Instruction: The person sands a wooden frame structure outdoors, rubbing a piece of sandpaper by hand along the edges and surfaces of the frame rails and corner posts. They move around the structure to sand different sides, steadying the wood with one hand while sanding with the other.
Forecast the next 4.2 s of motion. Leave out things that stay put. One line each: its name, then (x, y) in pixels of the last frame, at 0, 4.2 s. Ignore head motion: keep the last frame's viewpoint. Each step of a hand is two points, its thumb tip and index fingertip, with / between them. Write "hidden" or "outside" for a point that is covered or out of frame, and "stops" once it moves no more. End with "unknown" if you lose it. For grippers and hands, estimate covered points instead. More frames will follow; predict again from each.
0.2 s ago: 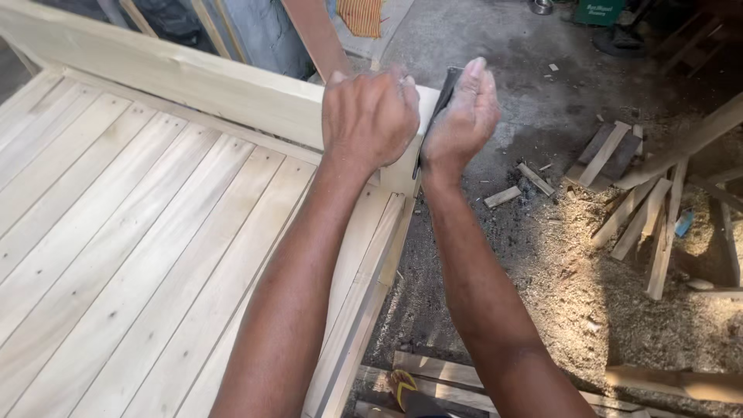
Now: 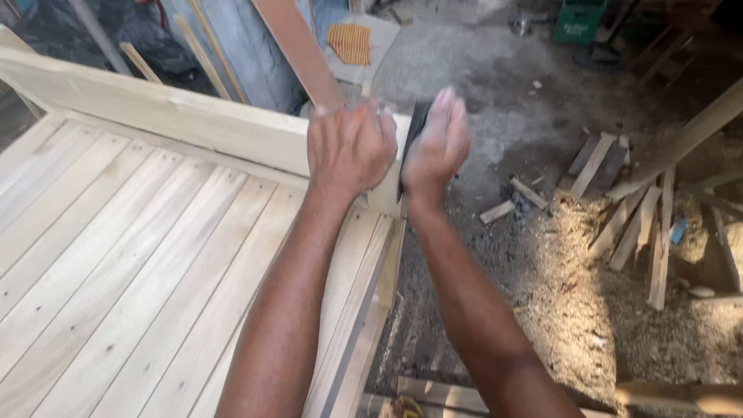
black sandpaper piece: (414, 135) (397, 178)
left hand: (387, 112)/(377, 106) (438, 258)/(413, 170)
right hand: (451, 92)/(434, 109) (427, 144)/(415, 144)

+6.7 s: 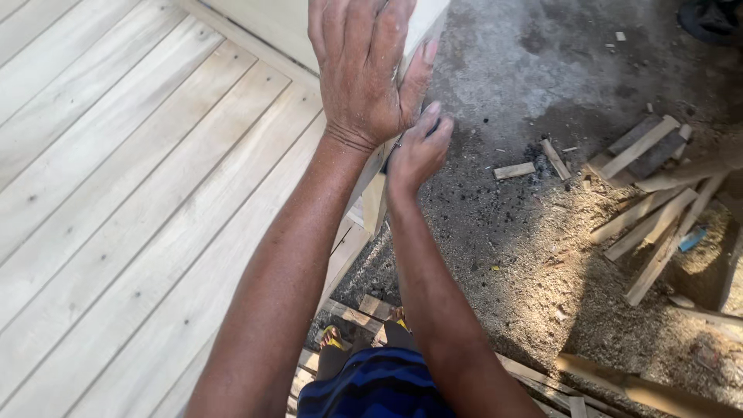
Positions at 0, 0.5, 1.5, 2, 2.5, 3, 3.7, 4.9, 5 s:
black sandpaper piece: (389, 159) (382, 176) (403, 148) (430, 99) (435, 109) (437, 110) (423, 139) (432, 126) (429, 139)
left hand: (428, 44)/outside (436, 50)/outside (407, 46)/outside (416, 41)/outside (419, 45)/outside stops
right hand: (429, 112)/(422, 127) (431, 110)/(423, 123) (440, 89)/(431, 98) (449, 80)/(441, 83) (425, 109)/(434, 87) (412, 110)/(446, 90) (428, 126)/(429, 122) (417, 138)/(432, 106) (413, 139)/(430, 109)

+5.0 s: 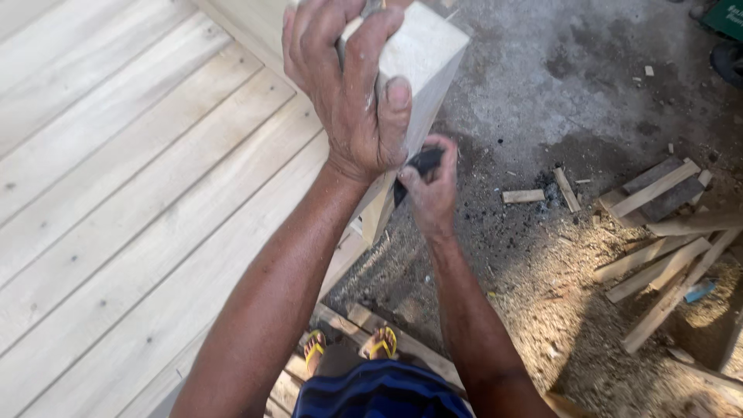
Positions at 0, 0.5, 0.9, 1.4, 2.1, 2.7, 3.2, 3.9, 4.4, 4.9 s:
black sandpaper piece: (420, 166) (429, 148) (432, 147) (440, 132) (439, 135) (450, 115) (465, 95) (458, 106) (449, 124) (465, 95)
left hand: (401, 84)/(395, 18) (404, 85)/(397, 20) (396, 83)/(399, 16) (397, 82)/(399, 21) (401, 77)/(404, 15) (401, 74)/(402, 12) (403, 71)/(405, 7) (399, 58)/(415, 5) (394, 56)/outside (398, 57)/outside
right hand: (402, 165)/(425, 134) (409, 159)/(437, 123) (411, 147)/(442, 109) (420, 143)/(453, 100) (420, 134)/(451, 92) (433, 112)/(467, 66) (448, 101)/(478, 54) (420, 119)/(478, 72) (427, 105)/(478, 68) (432, 111)/(486, 72)

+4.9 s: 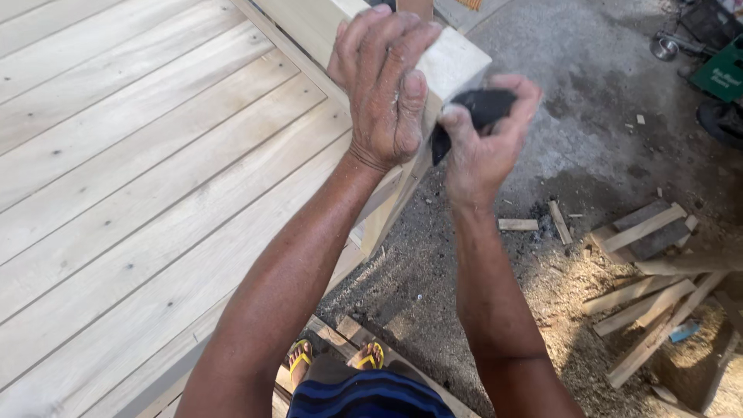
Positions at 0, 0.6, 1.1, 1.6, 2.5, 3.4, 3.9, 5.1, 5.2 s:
black sandpaper piece: (471, 113) (469, 125) (497, 88) (454, 150) (392, 221) (401, 215) (402, 215) (400, 218) (398, 224)
left hand: (419, 74)/(433, 28) (419, 78)/(432, 31) (417, 78)/(431, 34) (413, 87)/(427, 44) (469, 125)/(459, 74) (477, 130)/(469, 80) (476, 130)/(469, 76) (471, 132)/(459, 81) (469, 130)/(459, 80)
right hand: (442, 122)/(490, 96) (455, 107)/(494, 88) (467, 103)/(499, 85) (438, 137)/(465, 126) (403, 200)/(407, 195) (404, 196)/(412, 186) stops

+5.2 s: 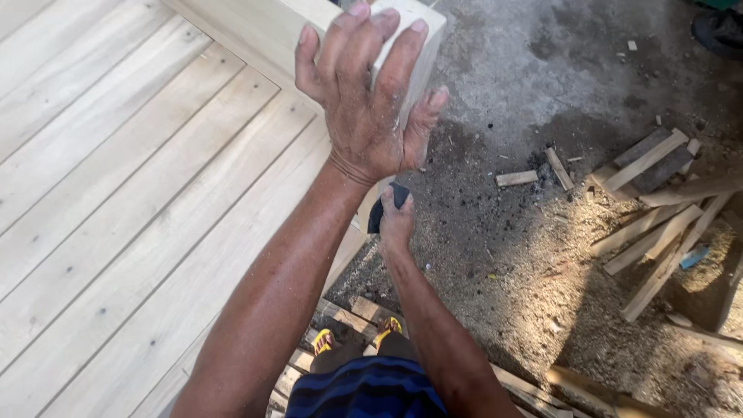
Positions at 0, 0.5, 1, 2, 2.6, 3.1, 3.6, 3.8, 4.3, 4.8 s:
black sandpaper piece: (388, 203) (396, 186) (386, 194) (392, 198) (374, 201) (386, 186) (384, 209) (380, 193) (385, 185) (375, 198)
left hand: (441, 94)/(419, 37) (440, 93)/(418, 34) (445, 95)/(420, 37) (440, 105)/(420, 38) (350, 116)/(312, 55) (311, 112)/(265, 50) (321, 110)/(266, 51) (323, 107)/(263, 48) (326, 108)/(261, 45) (329, 109)/(262, 46)
right hand: (390, 170)/(394, 164) (398, 159)/(404, 151) (388, 175)/(394, 164) (393, 182)/(400, 182) (368, 190)/(377, 182) (378, 179)/(384, 173) (385, 196)/(391, 193) (379, 179)/(383, 175) stops

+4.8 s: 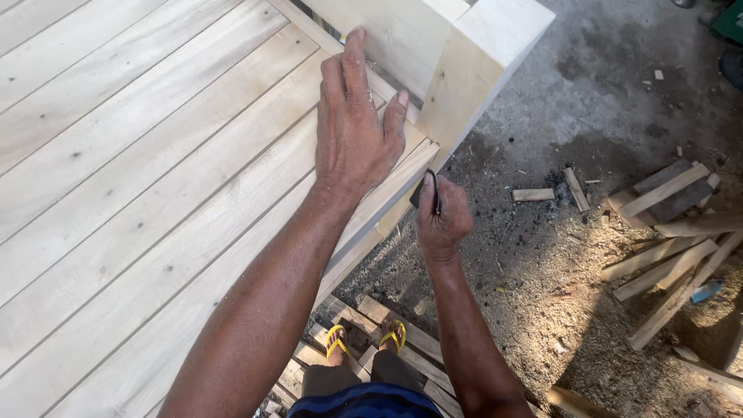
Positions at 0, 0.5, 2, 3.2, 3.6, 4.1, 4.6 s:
black sandpaper piece: (426, 190) (447, 171) (542, 48) outside outside outside outside
left hand: (400, 99)/(355, 31) (395, 99)/(354, 30) (510, 58)/(432, 21) (459, 20)/(389, 11) (473, 12)/(401, 2) (451, 31)/(384, 26) (410, 105)/(387, 104)
right hand: (433, 169)/(435, 166) (438, 160)/(439, 160) (547, 50)/outside outside (521, 8)/outside outside (504, 7)/outside

